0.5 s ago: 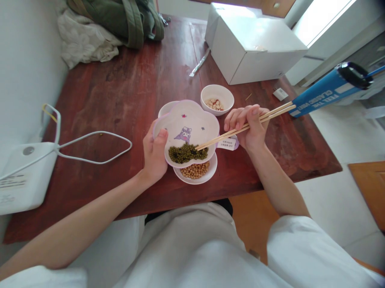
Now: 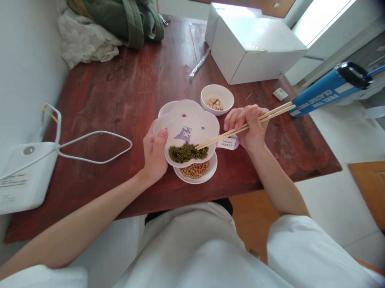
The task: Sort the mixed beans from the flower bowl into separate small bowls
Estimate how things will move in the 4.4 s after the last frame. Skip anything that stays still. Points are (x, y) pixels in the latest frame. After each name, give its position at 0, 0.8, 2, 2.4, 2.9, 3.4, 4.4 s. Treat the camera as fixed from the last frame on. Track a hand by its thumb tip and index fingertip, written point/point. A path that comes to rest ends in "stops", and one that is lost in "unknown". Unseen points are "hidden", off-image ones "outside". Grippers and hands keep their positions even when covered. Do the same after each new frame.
right hand: (256, 106)/(238, 131) (254, 108)/(236, 133) (254, 109)/(234, 132) (251, 107)/(234, 132) (253, 111)/(233, 132) (249, 113)/(231, 133) (248, 112)/(232, 133)

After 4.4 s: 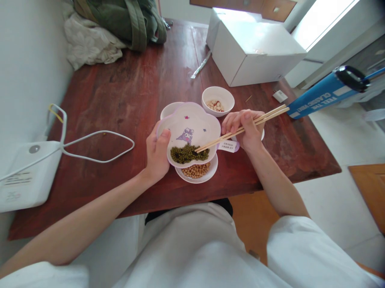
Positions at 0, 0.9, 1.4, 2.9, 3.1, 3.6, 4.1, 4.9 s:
pair of wooden chopsticks: (242, 129) (269, 135) (253, 126) (242, 133) stops
left hand: (174, 124)/(168, 141) (172, 124)/(174, 131) (171, 124)/(173, 133) (171, 122)/(172, 137) (171, 123)/(171, 138) (171, 122)/(168, 142) (170, 122)/(173, 135) (171, 121)/(169, 134)
right hand: (249, 113)/(233, 133) (224, 136)/(232, 147) (234, 116)/(231, 138) (231, 124)/(227, 141) (231, 127)/(227, 142) (233, 127)/(227, 143) stops

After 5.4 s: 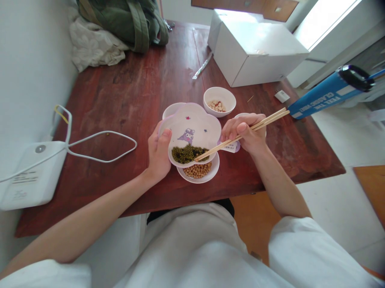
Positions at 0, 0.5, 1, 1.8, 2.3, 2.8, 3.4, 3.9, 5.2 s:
pair of wooden chopsticks: (242, 135) (242, 135) (241, 135) (241, 136) (242, 136) (250, 132) (246, 134) (243, 136) (241, 135)

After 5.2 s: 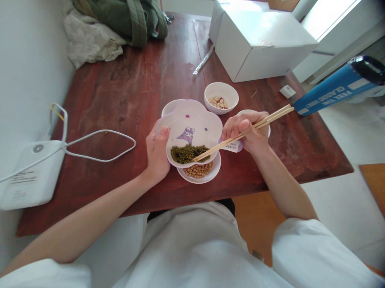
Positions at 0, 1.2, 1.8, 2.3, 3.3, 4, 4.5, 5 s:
pair of wooden chopsticks: (244, 134) (250, 128) (282, 129) (260, 120) (255, 128) (244, 136) (241, 135) (241, 140)
left hand: (170, 119)/(172, 136) (166, 119)/(173, 134) (167, 122)/(174, 117) (163, 125)/(173, 116) (157, 116)/(165, 140) (161, 118)/(173, 122) (162, 119)/(175, 123) (164, 118)/(171, 132)
right hand: (238, 122)/(232, 139) (253, 113)/(241, 136) (249, 126)/(244, 141) (235, 112)/(232, 134) (229, 120)/(227, 140) (225, 143)/(223, 150) (226, 143)/(221, 149) (223, 152)/(218, 151)

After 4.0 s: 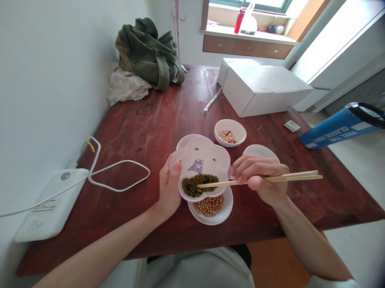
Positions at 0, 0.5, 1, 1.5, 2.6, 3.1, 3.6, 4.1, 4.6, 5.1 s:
pair of wooden chopsticks: (260, 181) (257, 180) (258, 184) (257, 185) (258, 184) (259, 181) (256, 183) (255, 182) (268, 179) (264, 178)
left hand: (181, 157)/(189, 156) (182, 157)/(190, 157) (184, 157)/(186, 166) (183, 159)/(179, 177) (182, 159)/(183, 173) (185, 161)/(186, 167) (186, 161)/(190, 164) (184, 161)/(189, 152) stops
right hand: (243, 189)/(238, 191) (244, 189)/(237, 189) (242, 198)/(234, 192) (247, 199)/(239, 193) (249, 197)/(240, 193) (252, 190)/(241, 189) (248, 197)/(241, 194) (257, 197)/(244, 194) (249, 183)/(244, 187) (254, 184)/(246, 187)

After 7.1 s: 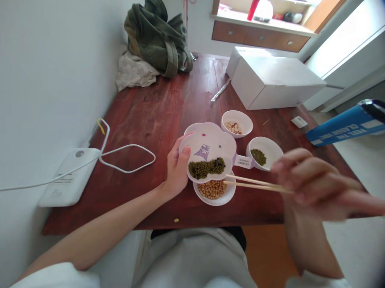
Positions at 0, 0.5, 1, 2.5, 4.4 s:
pair of wooden chopsticks: (295, 191) (193, 241) (198, 238) (299, 150) (232, 167)
left hand: (190, 143)/(197, 137) (190, 144)/(198, 142) (191, 142)/(197, 148) (181, 147)/(189, 142) unknown
right hand: outside/(310, 221) (177, 231)/(172, 216) (186, 229)/(182, 222) (271, 150)/(255, 150) (228, 168)/(236, 178)

